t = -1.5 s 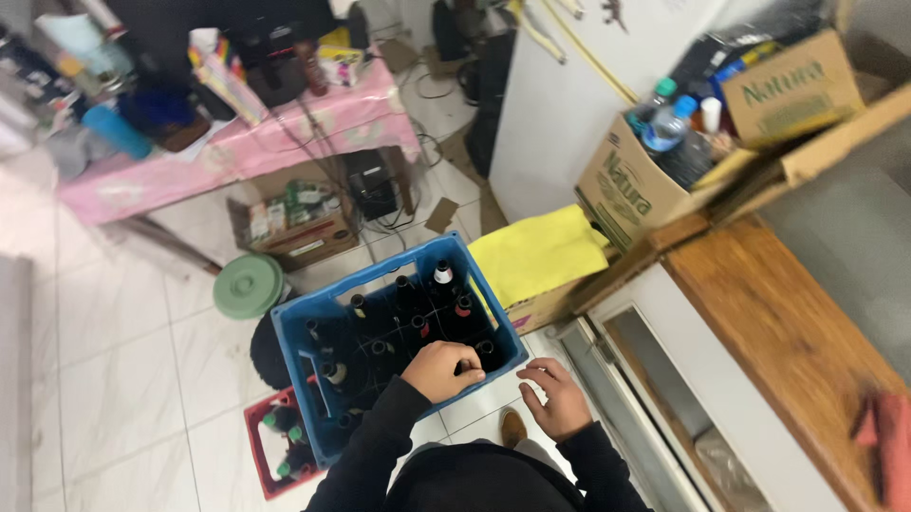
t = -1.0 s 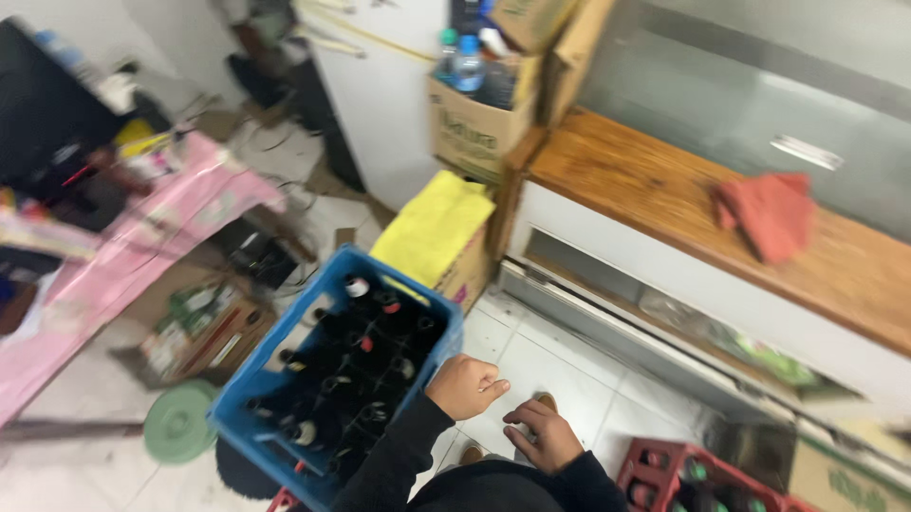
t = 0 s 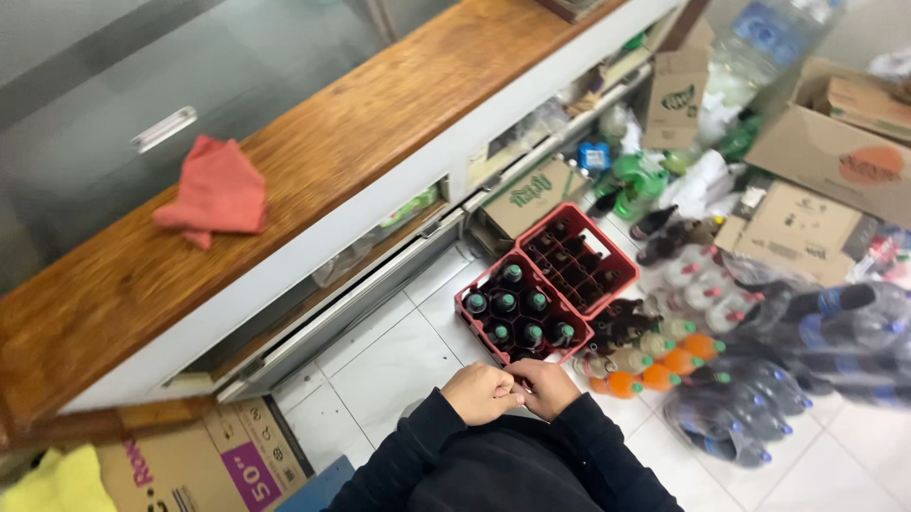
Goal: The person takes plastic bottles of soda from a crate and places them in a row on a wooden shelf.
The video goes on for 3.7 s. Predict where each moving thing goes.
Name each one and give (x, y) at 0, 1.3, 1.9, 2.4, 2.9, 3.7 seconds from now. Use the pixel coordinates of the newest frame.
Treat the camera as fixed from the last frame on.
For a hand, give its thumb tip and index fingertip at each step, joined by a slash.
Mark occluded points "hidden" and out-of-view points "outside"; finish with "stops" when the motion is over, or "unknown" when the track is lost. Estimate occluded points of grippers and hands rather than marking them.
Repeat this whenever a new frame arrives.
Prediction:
cola bottle with green cap: (477, 304) (485, 298) (482, 307) (490, 291) (553, 290) (464, 303)
left hand: (522, 398)/(487, 393) (487, 309)/(479, 301) (484, 300)/(484, 307) (490, 288)/(494, 299) (548, 258)/(563, 277) (451, 334)/(425, 262)

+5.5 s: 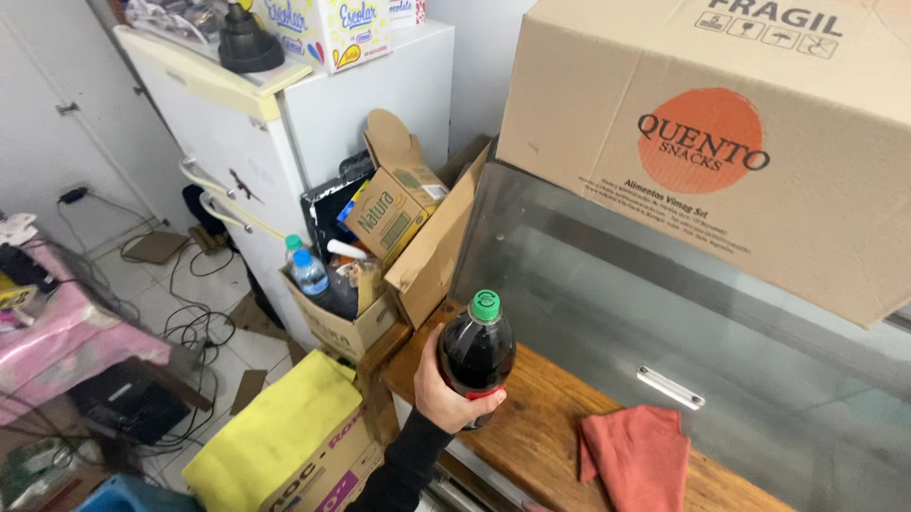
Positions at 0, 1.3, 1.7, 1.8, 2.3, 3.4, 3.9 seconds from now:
cola bottle with green cap: (477, 356) (468, 262) (465, 258) (466, 259) (463, 263) (468, 271) (467, 270)
left hand: (499, 393)/(438, 327) (487, 323)/(454, 262) (479, 324)/(447, 265) (479, 325)/(446, 267) (477, 327)/(457, 274) (468, 335)/(463, 291) (471, 341)/(453, 290)

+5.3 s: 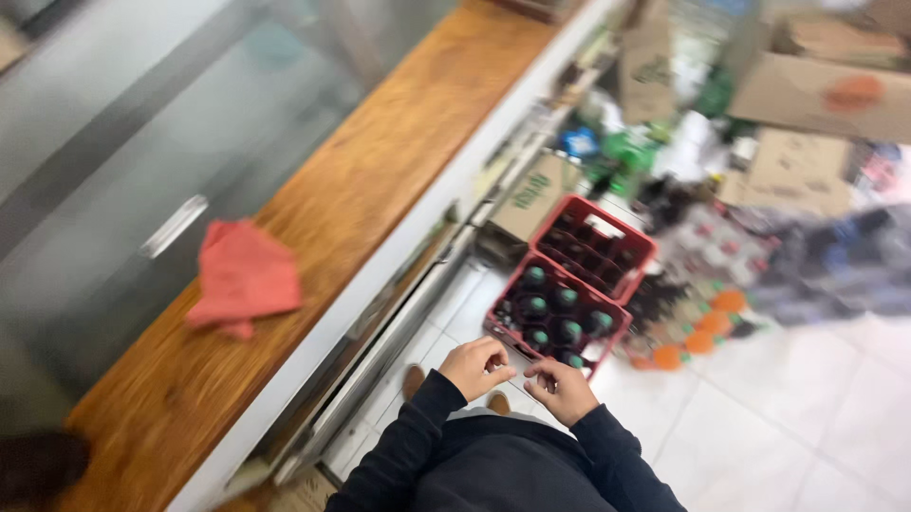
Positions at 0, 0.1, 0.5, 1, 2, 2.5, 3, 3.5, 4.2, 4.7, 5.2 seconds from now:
cola bottle with green cap: (532, 307) (532, 307) (532, 307) (542, 309) (544, 316) (592, 302) (619, 318) (459, 364) (166, 494) (82, 431) (48, 398)
left hand: (514, 371)/(499, 367) (537, 371)/(524, 363) (554, 344)/(548, 340) (550, 317)/(545, 311) (546, 314)/(552, 307) (592, 309)/(608, 290) (627, 331)/(651, 291) (482, 438)/(413, 354) (233, 509)/(121, 504) (144, 428)/(27, 468) (90, 390)/outside
right hand: (525, 384)/(525, 378) (550, 390)/(551, 384) (594, 417)/(595, 413) (564, 428)/(565, 426) (557, 430)/(557, 427) (587, 351)/(627, 301) (590, 349)/(638, 273) (463, 418)/(454, 317) outside/(101, 465) (90, 428)/(35, 376) (156, 391)/(115, 360)

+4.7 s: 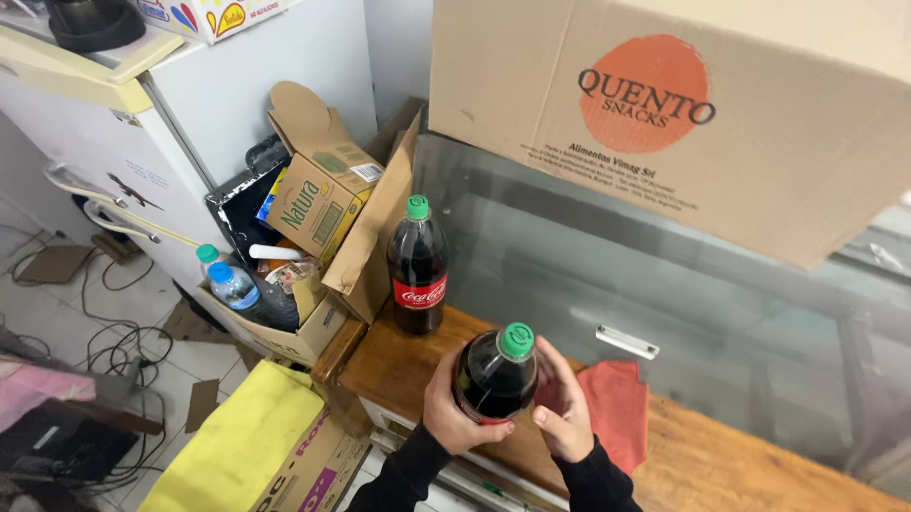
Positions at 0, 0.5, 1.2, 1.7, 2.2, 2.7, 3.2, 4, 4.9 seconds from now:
cola bottle with green cap: (497, 375) (491, 319) (485, 305) (477, 302) stops
left hand: (509, 421)/(462, 346) (512, 352)/(465, 297) (485, 348)/(448, 308) (461, 350)/(444, 336) (480, 377)/(476, 383) (501, 434)/(498, 430) outside outside outside
right hand: (532, 416)/(540, 341) (499, 376)/(511, 334) (485, 353)/(493, 311) (479, 349)/(489, 309) (489, 430)/(487, 395) (491, 489)/(493, 452) outside outside unknown

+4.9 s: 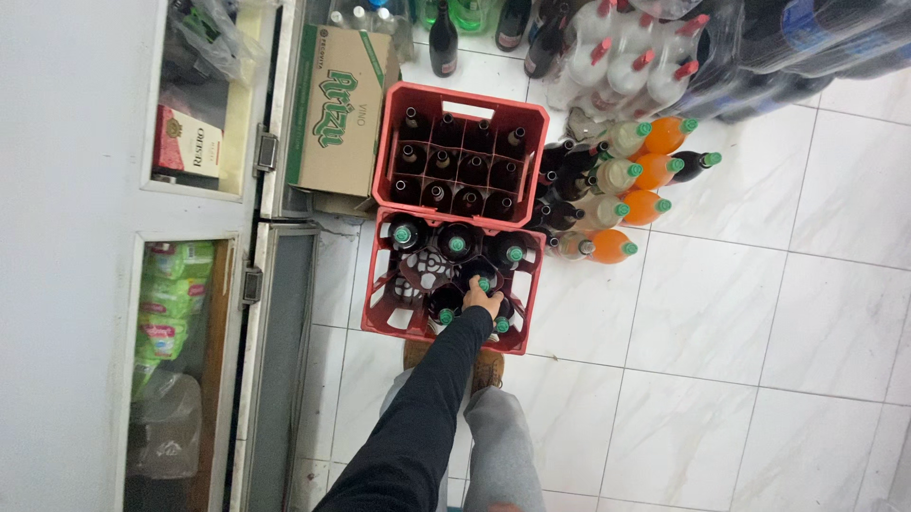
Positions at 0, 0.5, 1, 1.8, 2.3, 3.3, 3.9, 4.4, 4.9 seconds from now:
cola bottle with green cap: (481, 277) (475, 279) (476, 295) outside outside outside outside outside outside
left hand: (502, 293)/(479, 277) (481, 280)/(478, 277) (492, 299)/(481, 289) outside outside outside outside outside outside

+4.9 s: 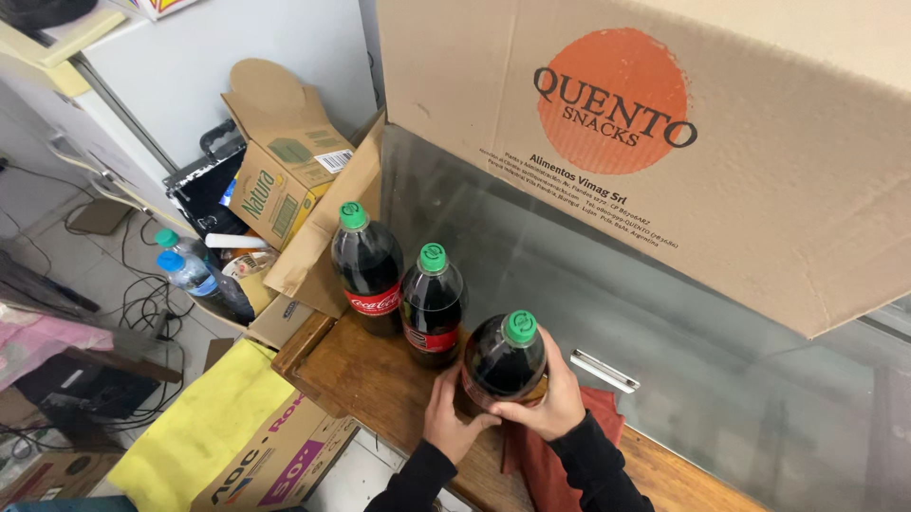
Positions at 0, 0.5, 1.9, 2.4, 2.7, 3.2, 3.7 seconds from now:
cola bottle with green cap: (504, 364) (502, 357) (506, 340) (506, 340) (506, 340) (506, 340) hidden
red cloth: (569, 448) (577, 442) (621, 468) stops
left hand: (501, 419)/(459, 362) (501, 407)/(462, 355) outside/(487, 495) outside outside outside outside
right hand: (491, 409)/(530, 327) (511, 471)/(525, 410) outside/(485, 511) outside outside outside outside

